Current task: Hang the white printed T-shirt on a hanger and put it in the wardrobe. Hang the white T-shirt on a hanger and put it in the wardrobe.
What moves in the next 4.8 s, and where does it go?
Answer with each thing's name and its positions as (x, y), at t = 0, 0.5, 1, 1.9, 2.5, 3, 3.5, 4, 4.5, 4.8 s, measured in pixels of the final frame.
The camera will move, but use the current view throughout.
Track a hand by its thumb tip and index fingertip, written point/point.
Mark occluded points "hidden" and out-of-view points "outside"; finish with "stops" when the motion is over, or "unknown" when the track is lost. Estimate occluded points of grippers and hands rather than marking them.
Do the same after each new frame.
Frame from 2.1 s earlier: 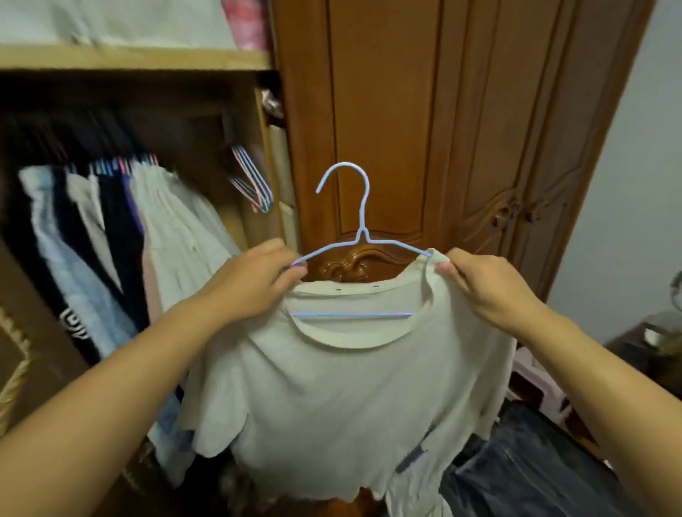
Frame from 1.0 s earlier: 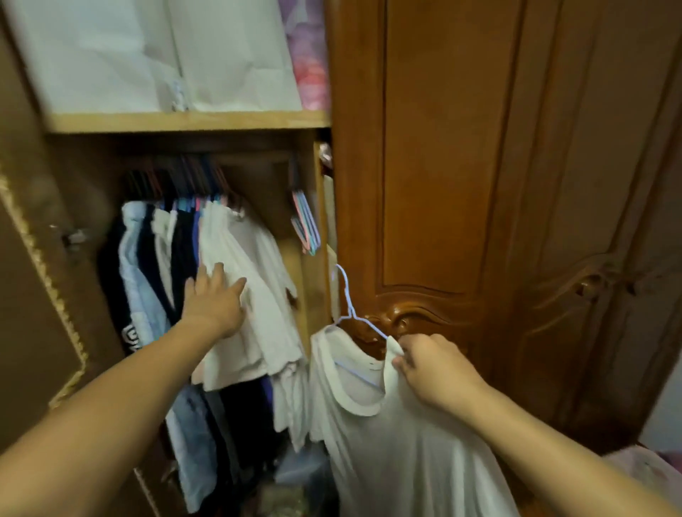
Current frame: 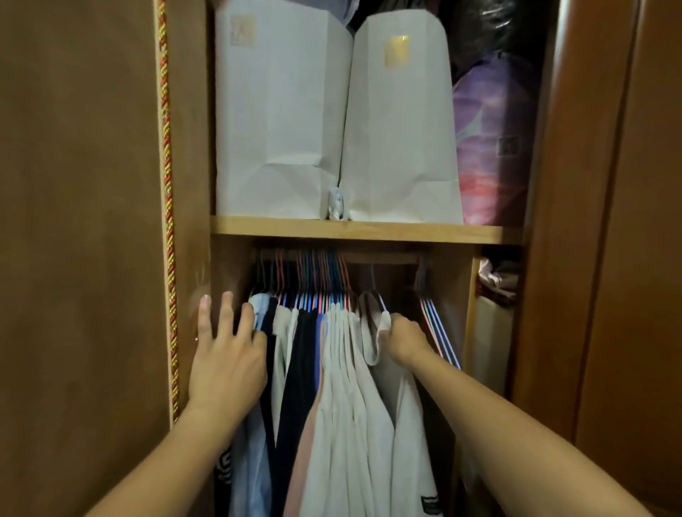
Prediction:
white printed T-shirt: (394, 400) (375, 396) (375, 373) (375, 373) hidden hidden hidden hidden hidden hidden
lavender hanger: (377, 296) (346, 304) (353, 305) hidden hidden hidden hidden hidden hidden hidden
left hand: (244, 369)/(239, 349) (252, 370)/(244, 362) (254, 366)/(247, 362) outside unknown
right hand: (387, 328)/(387, 325) (346, 365)/(337, 334) (442, 357)/(440, 327) outside unknown

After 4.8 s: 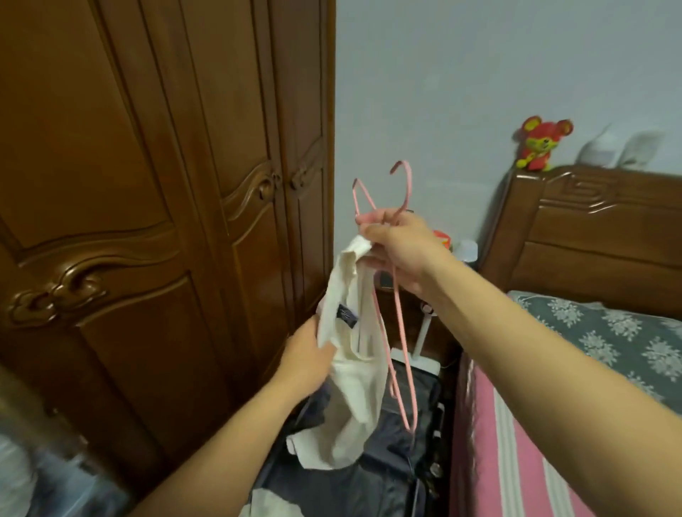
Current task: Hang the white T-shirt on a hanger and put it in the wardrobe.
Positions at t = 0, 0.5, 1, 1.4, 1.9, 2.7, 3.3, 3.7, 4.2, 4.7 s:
pink hanger: (389, 235) (464, 258) (483, 296) (485, 355) (451, 368) (444, 307) (409, 308) (365, 294) (301, 272) (335, 284)
white T-shirt with navy label: (352, 362) (356, 380) (369, 401) (333, 412) (325, 413) (401, 418) (366, 451) (358, 440) (351, 418) (377, 415)
left hand: (335, 340)/(341, 321) (279, 304)/(278, 302) (302, 307)/(302, 291) (328, 317)/(334, 276) (332, 324)/(349, 283) (360, 317)/(353, 307) (416, 307)/(406, 318) (369, 285)/(368, 314) (300, 267)/(314, 270) (335, 285)/(345, 280)
right hand: (363, 233)/(357, 227) (435, 258)/(437, 259) (463, 300)/(460, 297) (479, 359)/(472, 360) (439, 372)/(436, 373) (438, 300)/(431, 311) (411, 295)/(397, 283) (379, 382)/(378, 363) (431, 408)/(415, 404) (415, 308)/(414, 300)

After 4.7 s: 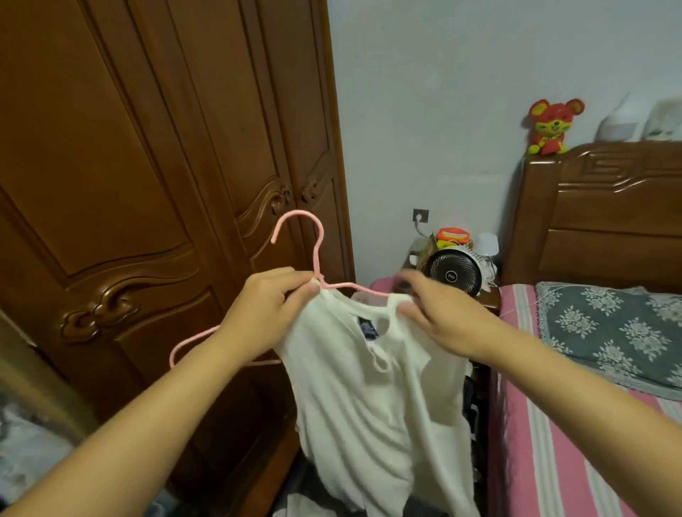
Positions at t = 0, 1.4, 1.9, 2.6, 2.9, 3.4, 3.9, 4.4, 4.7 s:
pink hanger: (319, 282) (329, 231) (306, 251) (237, 265) (139, 279) (24, 269) outside outside outside
white T-shirt with navy label: (373, 405) (350, 397) (294, 403) (290, 415) (234, 435) (108, 425) outside outside outside
left hand: (315, 283)/(326, 278) (265, 263)/(262, 263) (231, 272)/(232, 266) (200, 285)/(208, 278) (120, 294)/(119, 306) outside outside outside outside
right hand: (396, 299)/(398, 292) (429, 266)/(425, 235) (396, 291)/(400, 309) (317, 277)/(322, 286) (261, 302)/(240, 291) (121, 282)/(125, 290) outside outside outside

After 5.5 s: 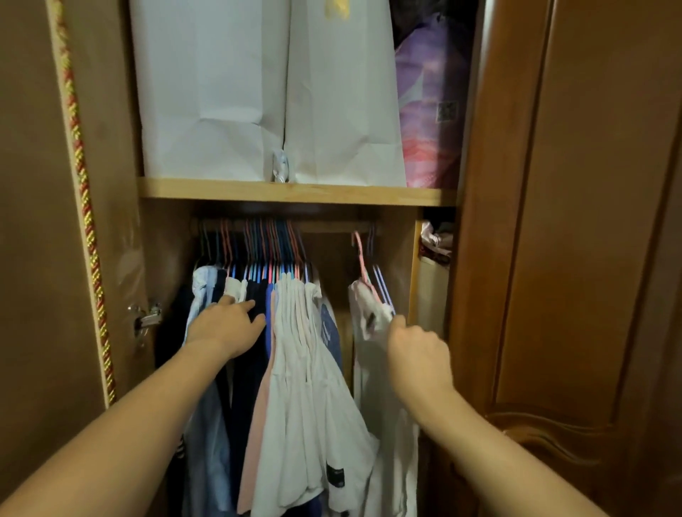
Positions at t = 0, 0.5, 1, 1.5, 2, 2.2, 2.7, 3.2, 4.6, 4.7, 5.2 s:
pink hanger: (365, 279) (331, 253) (318, 269) (305, 267) (305, 267) (305, 267) hidden hidden hidden hidden hidden
white T-shirt with navy label: (384, 410) (350, 362) (334, 365) (329, 337) (329, 337) (329, 337) hidden hidden hidden hidden hidden
light blue hanger: (351, 266) (351, 266) (351, 266) (356, 259) (352, 250) (353, 254) outside hidden hidden hidden hidden
left hand: (263, 311)/(252, 296) (262, 313)/(253, 296) (260, 312)/(254, 294) (259, 312)/(254, 294) (260, 312)/(253, 295) (255, 318)/(250, 302) outside unknown
right hand: (399, 339)/(397, 328) (350, 292)/(349, 282) (317, 317)/(315, 294) (365, 319)/(355, 291) (371, 293)/(370, 288) (374, 299)/(375, 303) outside outside unknown

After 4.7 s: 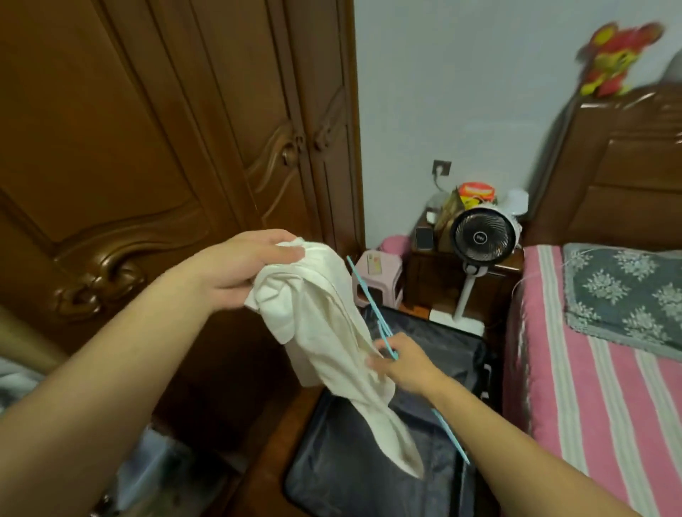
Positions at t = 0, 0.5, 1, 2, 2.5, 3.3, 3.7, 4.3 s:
light blue hanger: (392, 350) (467, 236) (352, 269) (386, 324) (358, 339) (487, 302) (530, 327) (518, 441)
white T-shirt with beige label: (330, 330) (327, 354) (312, 346) (328, 414) (322, 426) (365, 381) (387, 420) (332, 420)
left hand: (305, 258)/(312, 256) (262, 323)/(255, 316) (338, 238)/(334, 201) (383, 318)/(380, 310) (338, 331)/(338, 340) (283, 353)/(294, 346) (293, 363)/(291, 345) (328, 377)/(353, 333)
right hand: (371, 362)/(375, 365) (452, 214)/(447, 231) (312, 271)/(315, 264) (366, 339)/(362, 312) (336, 346)/(331, 326) (465, 288)/(459, 294) (505, 308)/(508, 311) (500, 442)/(493, 442)

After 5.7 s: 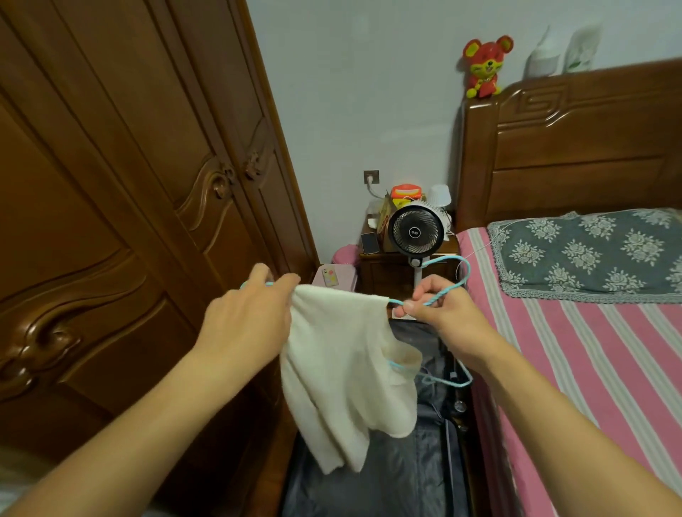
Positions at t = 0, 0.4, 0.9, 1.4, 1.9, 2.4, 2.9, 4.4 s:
light blue hanger: (416, 306) (375, 262) (321, 233) (276, 284) (293, 221) (274, 196) (299, 192) outside
white T-shirt with beige label: (346, 373) (348, 378) (341, 373) (326, 375) (307, 356) (290, 362) (297, 354) outside
left hand: (283, 299)/(290, 280) (364, 266)/(350, 278) (309, 237)/(312, 255) (264, 282)/(270, 285) (244, 238)/(255, 241) (188, 236)/(194, 237) (213, 221)/(222, 206) outside
right hand: (404, 308)/(414, 300) (363, 261)/(365, 250) (346, 330)/(340, 319) (382, 248)/(367, 244) (333, 229)/(359, 234) (395, 228)/(396, 245) (356, 221)/(377, 234) (3, 350)/outside

